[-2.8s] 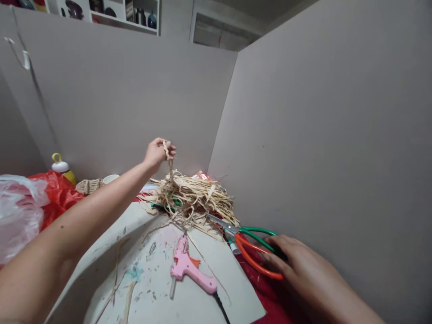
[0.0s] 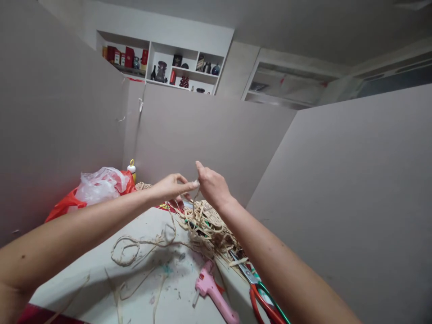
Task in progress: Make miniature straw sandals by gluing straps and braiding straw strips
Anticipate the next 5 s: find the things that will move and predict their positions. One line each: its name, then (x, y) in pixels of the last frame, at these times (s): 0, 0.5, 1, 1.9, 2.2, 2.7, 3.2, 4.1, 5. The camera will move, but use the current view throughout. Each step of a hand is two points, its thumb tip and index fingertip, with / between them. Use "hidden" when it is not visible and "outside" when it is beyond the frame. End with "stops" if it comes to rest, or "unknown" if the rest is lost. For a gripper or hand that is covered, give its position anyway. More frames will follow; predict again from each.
long braided straw rope: (186, 209) (149, 137) (238, 168) (171, 154) (124, 122) (170, 175) (155, 189) (167, 218) (162, 222)
left hand: (199, 189)/(190, 191) (109, 92)/(114, 115) (145, 178)/(144, 167) (152, 134)/(154, 143) (111, 108)/(119, 115) (176, 142)/(171, 147) (164, 151)/(161, 157) (178, 186)/(177, 189) (160, 217)/(161, 217)
right hand: (203, 177)/(197, 163) (215, 191)/(216, 195) (239, 137)/(234, 155) (236, 211)/(235, 215) (251, 228)/(252, 229) (187, 263)/(183, 242) unknown

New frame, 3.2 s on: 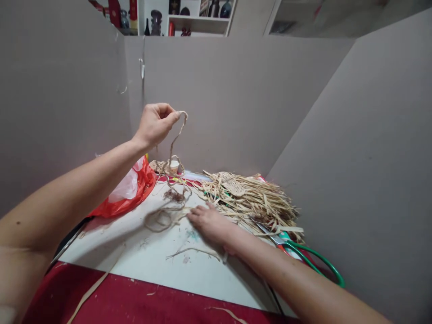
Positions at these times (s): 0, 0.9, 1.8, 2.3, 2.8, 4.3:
long braided straw rope: (173, 162) (189, 191) (181, 197) (194, 172) (213, 157) (263, 166)
left hand: (179, 116)/(176, 123) (197, 157)/(196, 161) (178, 192)/(179, 192) (193, 161)/(193, 167) (215, 152)/(218, 157) (186, 180)/(184, 179)

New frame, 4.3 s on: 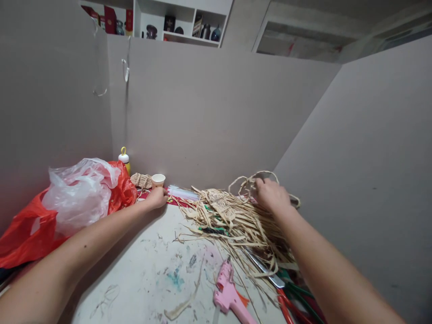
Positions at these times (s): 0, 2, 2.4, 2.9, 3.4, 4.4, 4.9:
long braided straw rope: (255, 187) (208, 202) (219, 219) (217, 230) (210, 253) (209, 230) (202, 227)
right hand: (257, 191)/(256, 185) (205, 201)/(207, 196) (220, 218)/(224, 218) (211, 234)/(214, 219) (218, 217)/(217, 214) (224, 199)/(223, 195) (201, 207)/(196, 200)

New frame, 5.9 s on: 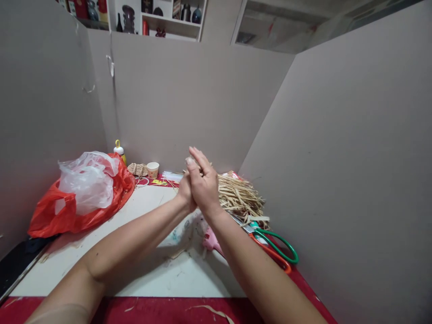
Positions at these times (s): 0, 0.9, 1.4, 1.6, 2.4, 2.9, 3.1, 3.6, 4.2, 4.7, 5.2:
pink hot glue gun: (211, 240) (211, 240) (211, 240) (214, 236) (260, 225) (271, 231) (267, 230) (264, 227) (276, 234) (321, 307) (302, 297)
long braided straw rope: hidden (248, 177) (189, 179) (180, 184) (177, 196) (178, 199) (178, 200) (179, 201) (180, 201) stops
left hand: (191, 160)/(204, 158) (228, 187)/(223, 174) (197, 183)/(194, 178) (187, 185)/(182, 183) (184, 196)/(180, 193) (185, 199)/(180, 196) (185, 199)/(181, 195) (186, 201)/(182, 195) stops
right hand: (187, 164)/(184, 152) (259, 154)/(256, 160) (224, 224)/(223, 201) (224, 252)/(215, 227) (266, 238)/(274, 245) (276, 235)/(257, 231) (266, 235)/(251, 234) (261, 255)/(252, 239) (275, 262)/(265, 247) outside/(336, 316) outside/(317, 301)

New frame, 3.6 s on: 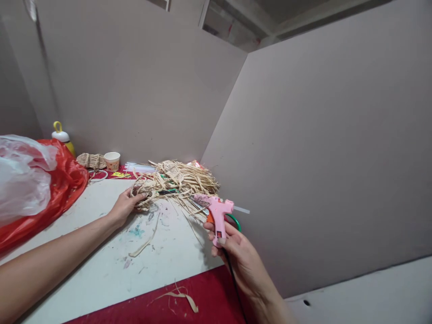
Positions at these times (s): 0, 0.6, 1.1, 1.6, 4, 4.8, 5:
pink hot glue gun: (218, 212) (226, 217) (254, 267) (242, 261) (237, 243) stops
long braided straw rope: (141, 195) (142, 195) (144, 197) (144, 198) (125, 185) (139, 195) (143, 197)
left hand: (149, 195)/(145, 189) (149, 195)/(146, 189) (150, 196)/(147, 188) (151, 196)/(148, 188) (128, 181)/(131, 177) (133, 183)/(135, 184) (127, 178)/(132, 181)
right hand: (215, 238)/(208, 224) (226, 241)/(219, 229) (273, 294)/(263, 269) (272, 280)/(251, 260) (118, 176)/(125, 170) unknown

